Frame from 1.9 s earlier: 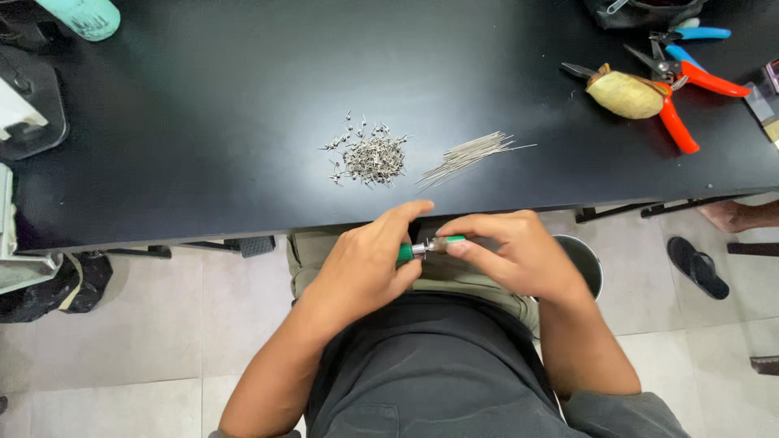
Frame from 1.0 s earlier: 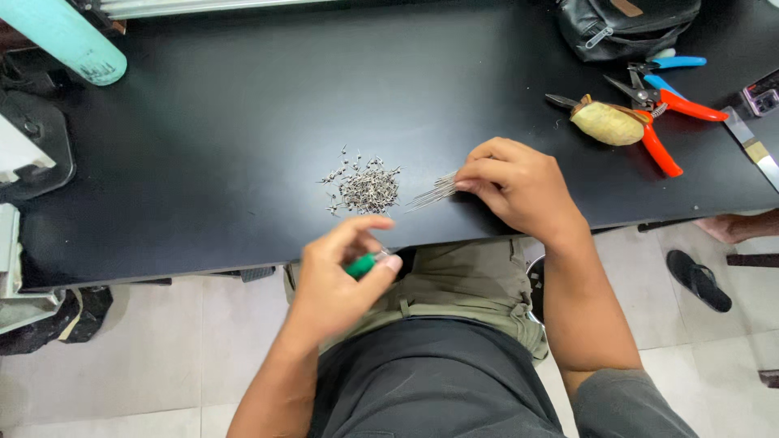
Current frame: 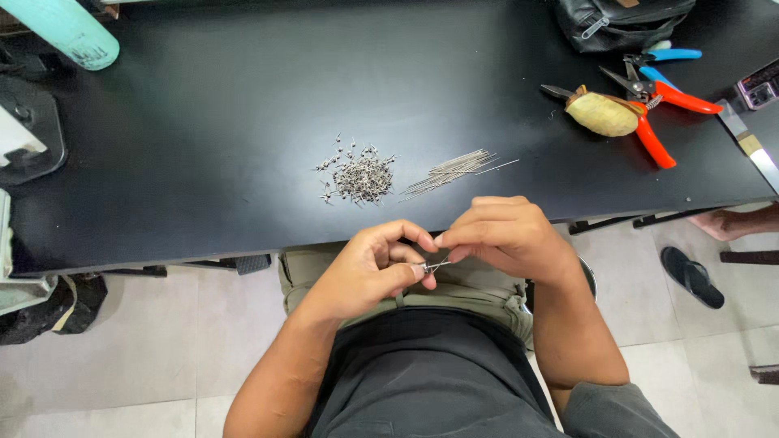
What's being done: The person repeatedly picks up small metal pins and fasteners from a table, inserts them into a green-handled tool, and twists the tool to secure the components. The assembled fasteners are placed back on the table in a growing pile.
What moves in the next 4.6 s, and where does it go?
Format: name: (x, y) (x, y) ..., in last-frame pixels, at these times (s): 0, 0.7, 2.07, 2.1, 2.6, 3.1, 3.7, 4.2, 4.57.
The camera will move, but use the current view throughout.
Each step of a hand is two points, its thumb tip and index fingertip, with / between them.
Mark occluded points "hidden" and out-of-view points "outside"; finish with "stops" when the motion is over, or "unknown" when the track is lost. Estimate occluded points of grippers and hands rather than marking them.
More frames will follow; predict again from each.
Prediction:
green-handled tool with thin metal rod: (419, 269) (398, 264) (417, 266) (415, 265) (415, 269) (398, 250) (343, 213) (390, 260) (426, 267)
green-handled tool with round metal head: hidden (469, 251) (446, 260) (442, 260) (448, 265) (502, 211) hidden hidden hidden
thin metal pin: (439, 264) (414, 240) (425, 273) (425, 274) (426, 271) (416, 244) hidden hidden hidden
thin metal pin: (498, 165) (498, 165) (498, 165) (498, 165) (498, 165) (498, 165) (481, 177) (463, 219) (447, 255)
left hand: (419, 272)/(435, 252) (418, 270)/(420, 247) (409, 264)/(421, 257) (409, 264)/(418, 260) (411, 268)/(426, 256) (413, 264)/(414, 196) (379, 199)/(362, 172) (417, 259)/(421, 231) (432, 272)/(448, 246)
right hand: (442, 249)/(439, 248) (461, 260)/(452, 242) (445, 240)/(444, 260) (445, 240)/(442, 255) (444, 270)/(436, 262) (492, 226)/(481, 201) (485, 173)/(495, 174) (470, 158)/(476, 165) (453, 234)/(457, 240)

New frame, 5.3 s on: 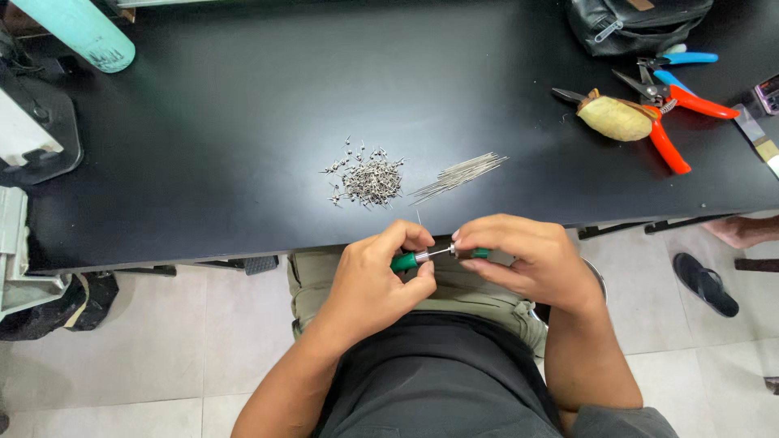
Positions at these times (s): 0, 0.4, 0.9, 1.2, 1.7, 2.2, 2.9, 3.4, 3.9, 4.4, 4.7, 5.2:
green-handled tool with thin metal rod: (408, 260) (410, 275) (432, 268) (427, 268) (427, 268) (404, 266) (381, 254) (414, 282) (405, 265) (410, 280) (427, 273) (425, 265)
green-handled tool with round metal head: (472, 252) (447, 273) (451, 264) (450, 267) (446, 263) (469, 250) hidden hidden (477, 254) (453, 277) (458, 271) (450, 260)
thin metal pin: (420, 227) (436, 255) (434, 263) (432, 267) (430, 274) (423, 261) hidden hidden hidden hidden hidden hidden
thin metal pin: hidden hidden hidden hidden hidden hidden hidden (447, 272) (424, 233) (441, 261) (437, 266) (431, 274)
left hand: (426, 264)/(429, 245) (428, 283)/(435, 263) (420, 266)/(434, 258) (411, 261)/(439, 245) (413, 267)/(425, 262) (423, 286)/(423, 218) (408, 250)/(414, 226) (437, 287)/(452, 269) (426, 272)/(428, 249) (429, 288)/(438, 269) (431, 281)/(446, 258) (413, 265)/(428, 258)
right hand: (464, 259)/(458, 248) (462, 281)/(459, 294) (453, 241)/(466, 270) (452, 245)/(457, 281) (455, 251)/(438, 254) (466, 256)/(451, 243) (481, 161)/(483, 168) (458, 248)/(459, 253) (468, 263)/(458, 247) (467, 282)/(459, 293) (463, 246)/(478, 290) (455, 251)/(444, 247)

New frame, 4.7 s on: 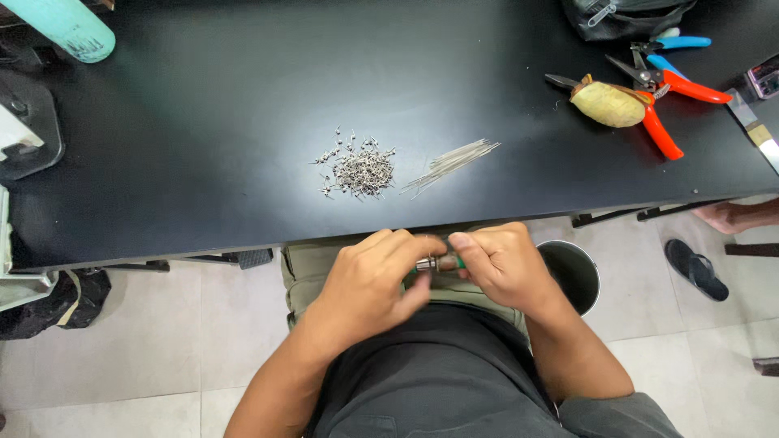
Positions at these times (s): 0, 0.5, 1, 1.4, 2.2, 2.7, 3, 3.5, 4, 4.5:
green-handled tool with thin metal rod: (420, 264) (419, 257) (412, 262) (397, 256) (342, 230) (398, 268) (393, 261) (395, 259) (420, 257) (414, 259)
green-handled tool with round metal head: (452, 262) (444, 251) (442, 257) (461, 235) hidden hidden (466, 218) (439, 249) (446, 253) (447, 256)
thin metal pin: (430, 257) (425, 265) (423, 263) (416, 251) hidden hidden hidden hidden hidden hidden
left hand: (424, 272)/(440, 249) (407, 257)/(421, 249) (409, 262)/(423, 249) (413, 273)/(414, 200) (376, 223)/(364, 184) (422, 272)/(435, 248) (413, 265)/(425, 241) (417, 265)/(419, 240) (407, 255)/(422, 246) (411, 258)/(425, 251)
right hand: (456, 237)/(472, 280) (448, 241)/(438, 238) (439, 267)/(433, 253) (458, 242)/(447, 228) (420, 167)/(434, 165) (434, 234)/(439, 237) (459, 227)/(433, 203) (448, 256)/(445, 269) (447, 233)/(440, 249) (449, 265)/(440, 255)

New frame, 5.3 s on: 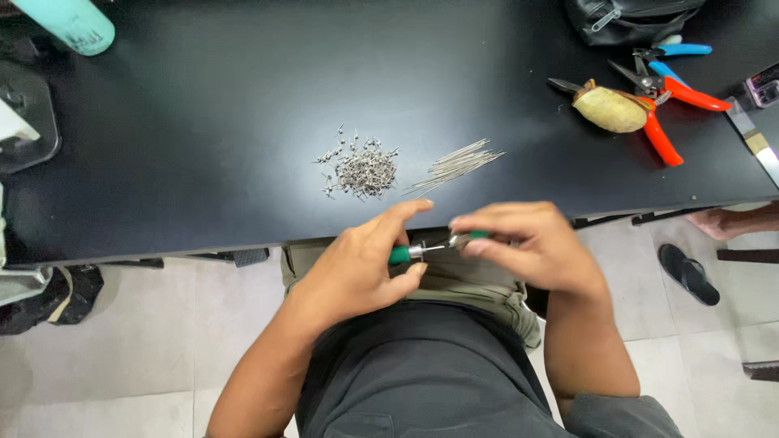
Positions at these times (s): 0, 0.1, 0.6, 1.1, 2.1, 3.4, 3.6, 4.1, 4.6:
green-handled tool with thin metal rod: (403, 254) (387, 235) (349, 231) (409, 266) (404, 266) (415, 260) (414, 262) (351, 206) (391, 250)
green-handled tool with round metal head: (471, 237) (508, 200) hidden hidden (444, 261) (448, 254) (447, 261) (536, 162) hidden
thin metal pin: hidden hidden hidden (449, 249) (433, 245) (427, 262) (437, 261) hidden hidden
left hand: (416, 269)/(426, 206) (408, 247)/(407, 181) (389, 225)/(380, 193) (425, 272)/(442, 245) (422, 273)/(429, 255) (413, 261)/(424, 253) (416, 262)/(440, 229) (380, 200)/(365, 156) (421, 251)/(424, 223)
right hand: (467, 247)/(452, 230) (490, 216)/(483, 181) (474, 160)/(480, 161) (464, 224)/(466, 227) (455, 273)/(455, 287) (445, 264)/(438, 245) (449, 241)/(460, 271) (507, 165)/(497, 136) (470, 155)/(474, 159)

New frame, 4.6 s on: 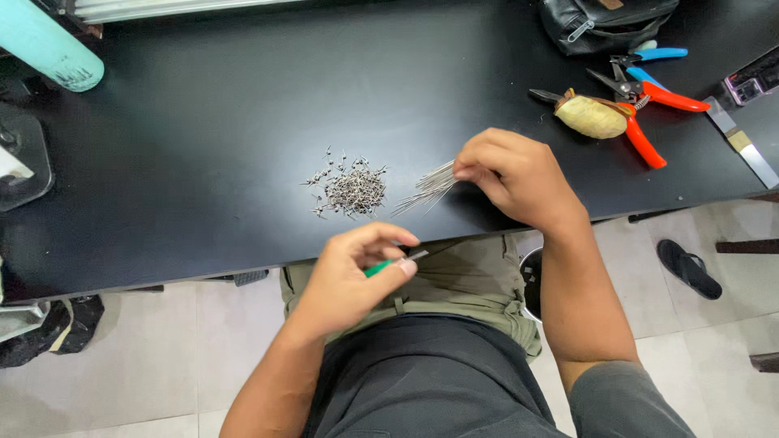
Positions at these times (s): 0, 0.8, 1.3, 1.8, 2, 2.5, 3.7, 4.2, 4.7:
green-handled tool with thin metal rod: (381, 266) (420, 276) (395, 271) (393, 275) (404, 273) (400, 274) (386, 262) (322, 225) (382, 266)
green-handled tool with round metal head: hidden hidden (461, 229) (438, 268) (442, 266) (437, 268) (455, 240) hidden hidden
thin metal pin: hidden (439, 265) (420, 258) (420, 260) (424, 260) (419, 258) (406, 257) hidden hidden
left hand: (410, 266)/(412, 237) (420, 281)/(437, 258) (414, 276)/(423, 251) (412, 281)/(417, 259) (414, 279)/(416, 263) (406, 269)/(427, 236) (406, 283)/(406, 210) (359, 209)/(340, 189) (408, 263)/(414, 245)
right hand: (454, 168)/(458, 171) (442, 255)/(437, 248) (463, 241)/(440, 215) (448, 271)/(446, 287) (451, 264)/(442, 262) (442, 257)/(440, 272) (451, 249)/(440, 232) (446, 172)/(450, 174) (459, 165)/(457, 165)

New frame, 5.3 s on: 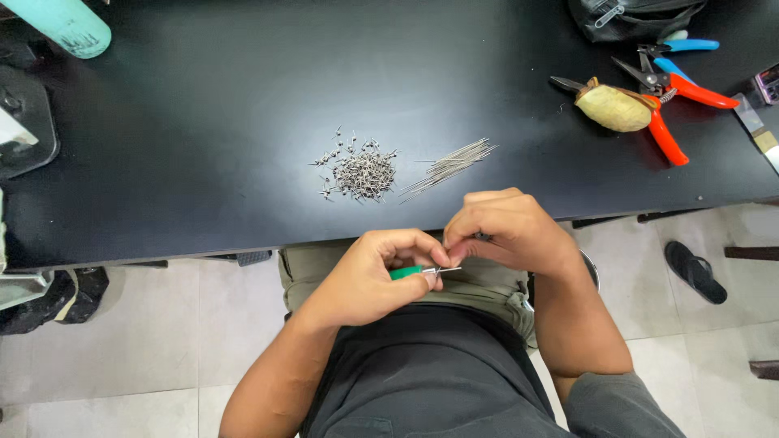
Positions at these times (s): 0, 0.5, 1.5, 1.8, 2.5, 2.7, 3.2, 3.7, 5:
green-handled tool with thin metal rod: (409, 273) (400, 256) (425, 259) (411, 261) (401, 255) (389, 236) (334, 225) (416, 257) (398, 266)
green-handled tool with round metal head: (482, 235) (463, 245) (448, 256) (448, 255) (459, 242) (512, 180) hidden hidden (439, 262)
thin metal pin: (444, 262) (420, 243) (427, 252) (429, 255) (420, 250) (413, 230) hidden hidden hidden
thin metal pin: hidden hidden hidden hidden hidden hidden hidden (449, 226) (428, 254)
left hand: (432, 278)/(448, 264) (418, 264)/(421, 239) (411, 250)/(432, 244) (414, 255)/(438, 227) (415, 269)/(424, 204) (408, 246)/(409, 175) (366, 214)/(362, 179) (420, 261)/(435, 240) (418, 274)/(426, 253)
right hand: (441, 257)/(444, 250) (460, 252)/(454, 246) (450, 231)/(449, 267) (453, 234)/(459, 267) (461, 246)/(448, 232) (493, 192)/(485, 158) (467, 150)/(474, 154) (458, 202)/(461, 213) (448, 268)/(444, 270)

